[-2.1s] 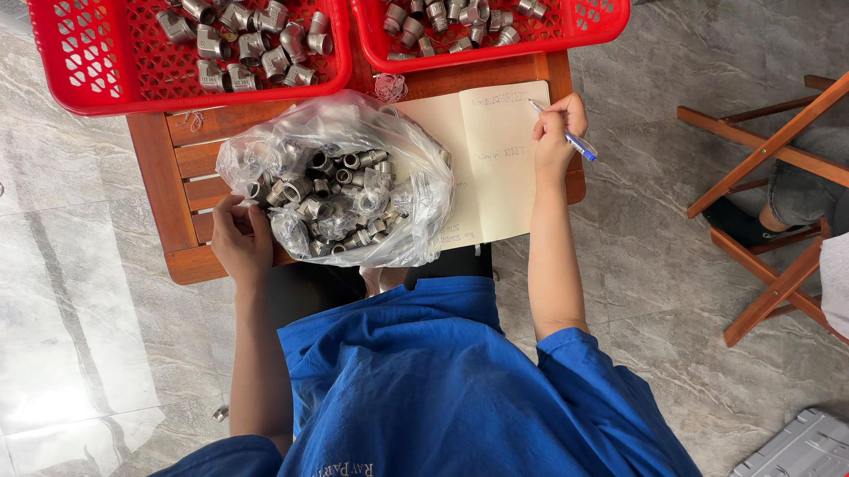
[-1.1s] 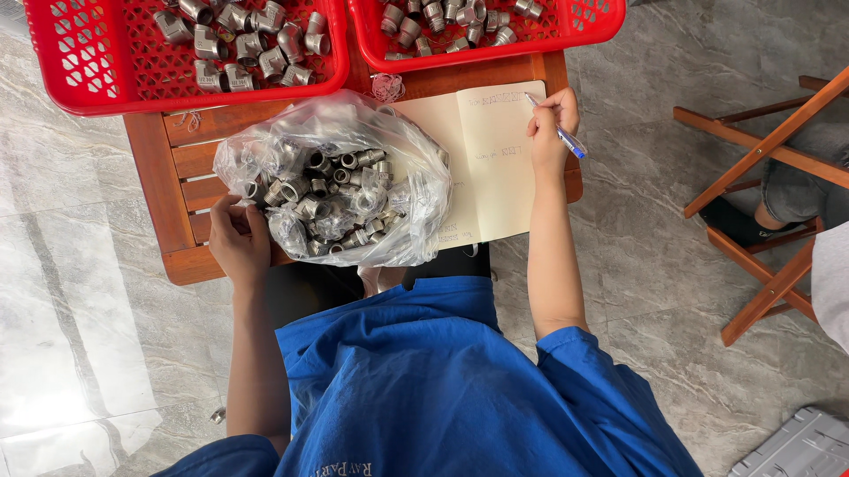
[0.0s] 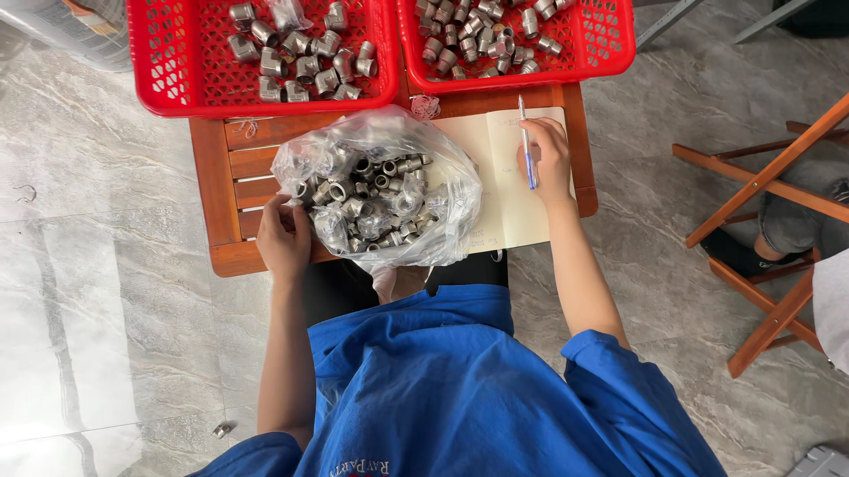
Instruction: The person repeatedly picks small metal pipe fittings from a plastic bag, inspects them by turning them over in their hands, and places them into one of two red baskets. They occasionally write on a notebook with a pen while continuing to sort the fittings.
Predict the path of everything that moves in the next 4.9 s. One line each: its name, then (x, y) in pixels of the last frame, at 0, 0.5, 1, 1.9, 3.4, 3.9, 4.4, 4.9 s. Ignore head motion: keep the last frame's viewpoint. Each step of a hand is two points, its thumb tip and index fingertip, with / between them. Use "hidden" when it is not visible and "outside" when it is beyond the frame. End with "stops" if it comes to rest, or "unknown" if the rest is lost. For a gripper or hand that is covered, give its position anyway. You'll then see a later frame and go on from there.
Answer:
blue and white pen: (527, 143) (486, 164) stops
steel elbow pipe fitting: (356, 208) (356, 208) (356, 210) (417, 291) (406, 303) (421, 297) (426, 307) (423, 306)
left hand: (297, 207)/(287, 200) (294, 210)/(287, 201) (292, 211)/(286, 204) (433, 312)/(420, 279) (419, 319)/(392, 295) (421, 319)/(406, 293) (411, 307)/(415, 285) (406, 297)/(414, 286)
right hand: (524, 139)/(519, 124) (511, 154)/(500, 137) (358, 222)/(352, 199) (436, 298)/(425, 265) (424, 309)/(427, 282) (432, 300)/(438, 271) (443, 329)/(438, 301) (431, 330)/(440, 303)

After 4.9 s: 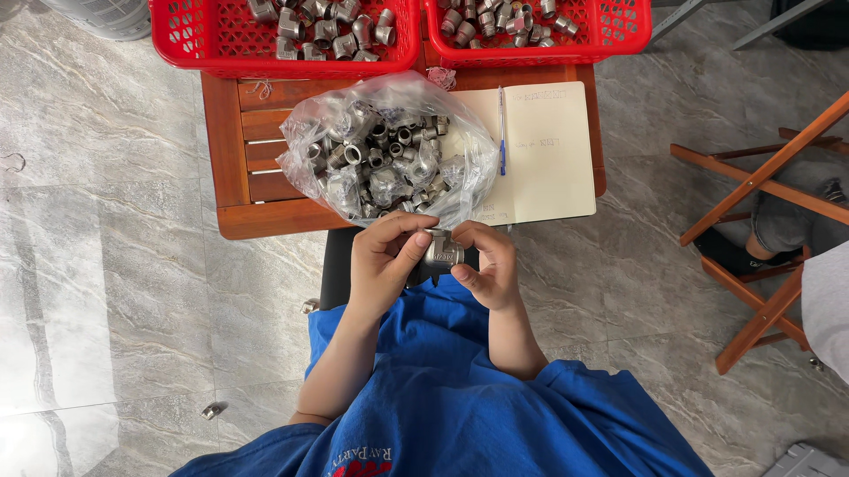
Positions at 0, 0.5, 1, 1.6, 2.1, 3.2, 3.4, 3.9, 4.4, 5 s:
blue and white pen: (503, 131) (503, 131) (503, 131) (503, 131) (503, 131) (503, 131) (503, 131) (503, 131) (512, 128) (633, 107)
steel elbow pipe fitting: (443, 249) (443, 238) (458, 243) (463, 247) (458, 246) (278, 49) outside hidden hidden hidden
left hand: (430, 230)/(437, 222) (441, 252)/(433, 215) (443, 253)/(452, 258) (442, 255)/(456, 260) (450, 257)/(460, 247) (278, 55)/(253, 24) (293, 9)/outside (288, 72)/(266, 37) (284, 167)/(270, 152) (288, 163)/(277, 151)
right hand: (451, 272)/(457, 252) (448, 257)/(454, 232) (451, 253)/(467, 223) (451, 258)/(475, 233) (447, 248)/(461, 221) (485, 235)/(477, 227) (489, 237)/(483, 230) (510, 173)/(507, 165) (519, 120)/(512, 92) (652, 79)/(630, 72)

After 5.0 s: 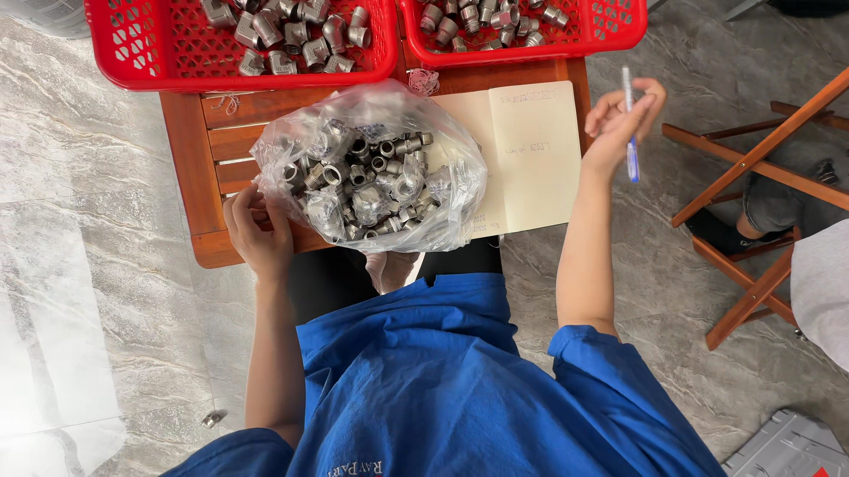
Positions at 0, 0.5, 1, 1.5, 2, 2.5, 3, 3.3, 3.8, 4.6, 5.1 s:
blue and white pen: (630, 126) (595, 175) (586, 175) (588, 174) (553, 172) (521, 167) (483, 160) stops
rounded steel elbow pipe fitting: (334, 174) (334, 174) (334, 174) (334, 174) (334, 174) (334, 174) (340, 172) (366, 173) (430, 237) (449, 289) (472, 285)
left hand: (269, 198)/(256, 188) (264, 201)/(260, 192) (263, 201)/(260, 192) (263, 200)/(260, 192) (267, 204)/(265, 196) (270, 204)/(269, 197) (276, 205)/(275, 199) (273, 205)/(272, 200) (449, 276)/(429, 217) (456, 301)/(461, 285) (461, 302)/(464, 261)
right hand: (651, 98)/(627, 87) (563, 140)/(570, 154) (556, 147)/(561, 158) (565, 146)/(569, 157) (520, 143)/(536, 143) (463, 131)/(454, 115) (351, 184)/(344, 184) (371, 185)/(362, 183) (454, 258)/(462, 247) (441, 290)/(450, 244) (469, 300)/(494, 272)

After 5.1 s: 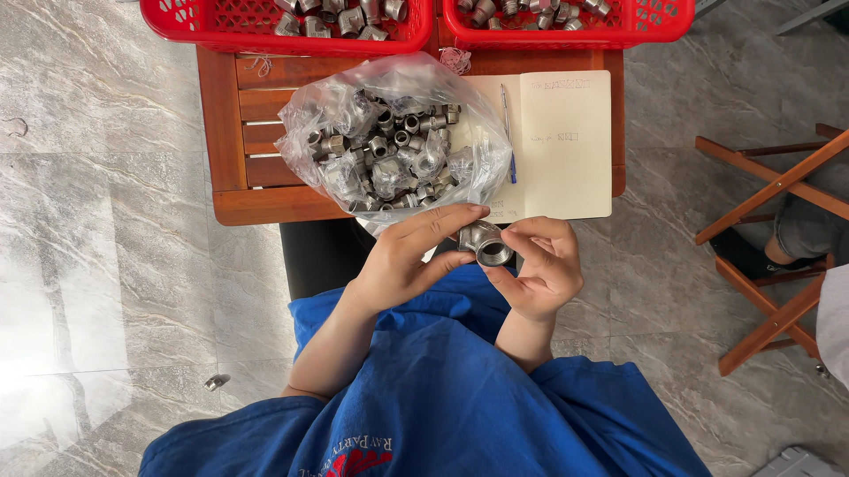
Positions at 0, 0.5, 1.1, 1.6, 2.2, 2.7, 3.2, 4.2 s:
rounded steel elbow pipe fitting: (486, 244) (466, 227) (458, 243) (469, 263) (463, 259) (455, 258) (458, 249) (475, 252)
left hand: (473, 256)/(480, 211) (467, 249)/(450, 193) (455, 261)/(441, 209) (460, 257)/(451, 209) (441, 229)/(469, 246) (436, 214)/(445, 267) (472, 248)/(460, 219) (474, 271)/(474, 223)
right hand: (481, 261)/(509, 232) (472, 242)/(495, 211) (464, 276)/(483, 232) (494, 292)/(489, 264) (496, 249)/(459, 258) (493, 240)/(455, 282) (487, 229)/(480, 264) (490, 244)/(469, 275)

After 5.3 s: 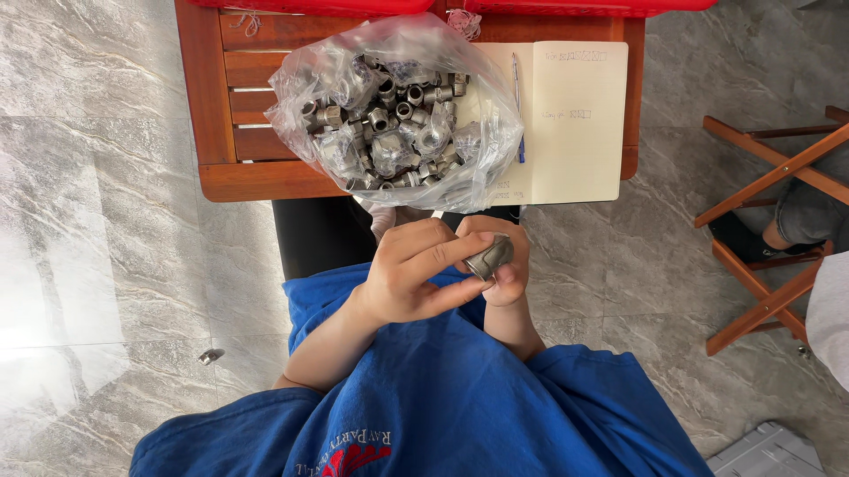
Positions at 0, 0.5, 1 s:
rounded steel elbow pipe fitting: (488, 256) outside outside
left hand: (486, 280)/(490, 240) outside outside
right hand: (499, 272)/(466, 268) (498, 273)/(475, 282) (485, 254)/(487, 278)

